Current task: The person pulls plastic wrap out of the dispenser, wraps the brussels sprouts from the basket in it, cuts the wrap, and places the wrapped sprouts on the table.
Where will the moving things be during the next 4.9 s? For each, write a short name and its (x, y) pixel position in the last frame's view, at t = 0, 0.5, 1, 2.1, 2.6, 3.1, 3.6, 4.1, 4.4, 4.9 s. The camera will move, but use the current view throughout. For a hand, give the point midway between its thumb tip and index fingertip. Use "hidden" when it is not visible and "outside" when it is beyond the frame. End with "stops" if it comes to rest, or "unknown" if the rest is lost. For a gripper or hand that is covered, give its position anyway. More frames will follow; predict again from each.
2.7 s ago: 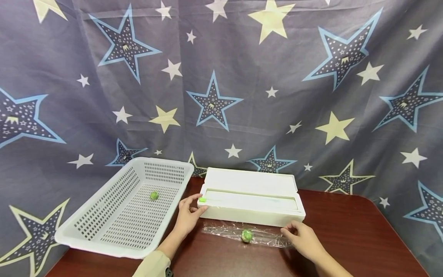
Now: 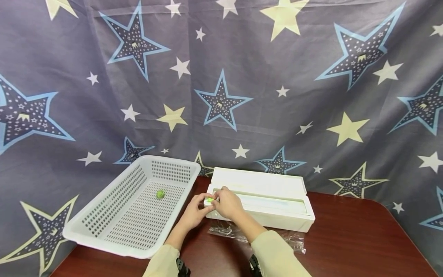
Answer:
green sliding cutter tab: (210, 199) (211, 200) (213, 201) (249, 205) (261, 207) (286, 211) (286, 210) (292, 211) (305, 213) (310, 214)
right hand: (209, 201) (212, 201) (212, 202) (247, 205) (260, 207) (284, 210) (284, 211) (290, 212) (302, 213) (308, 213)

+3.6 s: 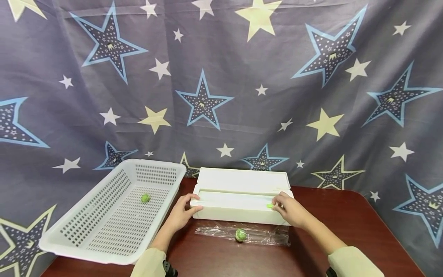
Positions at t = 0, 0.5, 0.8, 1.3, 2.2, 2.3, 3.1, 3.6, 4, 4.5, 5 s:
clear plastic wrap sheet: (242, 232) (242, 232) (242, 232) (242, 232) (242, 232) (243, 233) (242, 230) (243, 232) (243, 235) (243, 240) (242, 243)
green sliding cutter tab: (270, 205) (276, 206) (288, 207) (293, 207) hidden hidden hidden (293, 207) stops
left hand: (197, 203) (196, 203) (197, 203) (197, 203) (198, 200) (198, 201) (200, 209) (196, 223) (193, 237) (193, 247) (193, 252)
right hand: (268, 206) (274, 207) (286, 208) (291, 208) (282, 211) (282, 211) (284, 218) (287, 228) (286, 243) (286, 252) (285, 257)

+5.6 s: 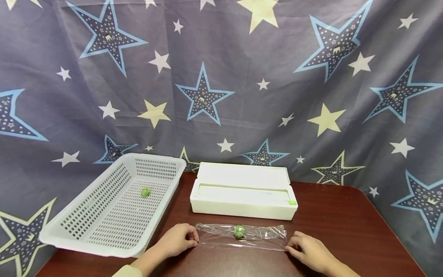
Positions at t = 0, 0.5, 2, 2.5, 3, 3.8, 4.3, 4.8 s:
clear plastic wrap sheet: (241, 236) (241, 236) (240, 232) (240, 228) (244, 227) (245, 233) (238, 229) (242, 233)
left hand: (194, 242) (192, 241) (232, 228) (231, 226) (229, 225) (231, 226) (219, 233) (227, 234)
right hand: (281, 249) (283, 249) (237, 229) (239, 223) (250, 229) (243, 223) (232, 230) (234, 225)

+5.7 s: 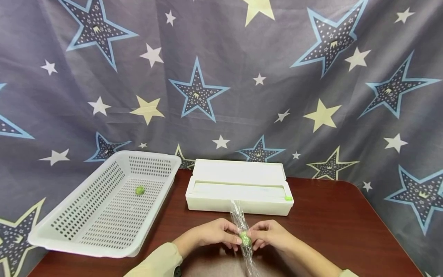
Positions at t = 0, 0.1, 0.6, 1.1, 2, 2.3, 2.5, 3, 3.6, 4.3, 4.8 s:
green brussels sprout: (246, 240) (246, 241) (246, 250) (248, 252) (249, 252) (251, 252) (252, 251) (254, 251) (253, 248) (251, 247) (251, 244)
clear plastic wrap sheet: (246, 239) (246, 240) (244, 244) (246, 246) (248, 246) (250, 248) (252, 247) (254, 241) (254, 233) (250, 232) (248, 231)
left hand: (238, 240) (238, 241) (237, 249) (236, 248) (245, 249) (242, 252) (244, 253) (248, 247) (248, 239) (246, 236) (247, 243)
right hand: (243, 233) (243, 235) (242, 245) (244, 246) (247, 259) (249, 254) (250, 252) (255, 250) (252, 241) (251, 238) (251, 235)

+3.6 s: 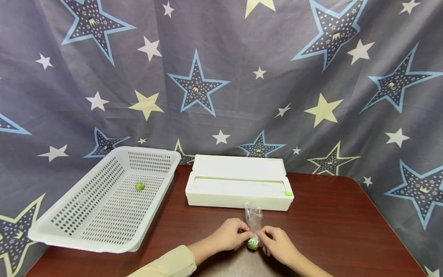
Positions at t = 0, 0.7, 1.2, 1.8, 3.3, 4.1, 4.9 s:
green brussels sprout: (253, 243) (251, 242) (252, 239) (253, 234) (253, 229) stops
right hand: (252, 236) (252, 233) (252, 231) (247, 236) (248, 230) (253, 226) (251, 225)

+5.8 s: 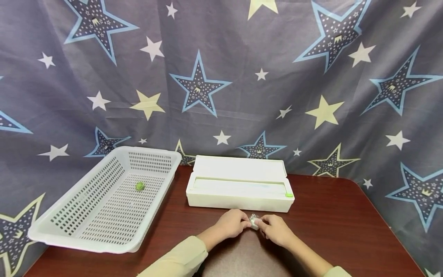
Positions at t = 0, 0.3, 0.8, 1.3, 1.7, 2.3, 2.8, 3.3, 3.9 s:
clear plastic wrap sheet: (254, 222) (256, 224) (255, 226) (250, 225) (251, 227) (251, 227) (251, 229) stops
left hand: (246, 224) (249, 219) (247, 228) (240, 219) (242, 228) (242, 230) (244, 231) (245, 234) (243, 229)
right hand: (251, 224) (252, 224) (250, 222) (248, 224) (247, 224) (245, 229) stops

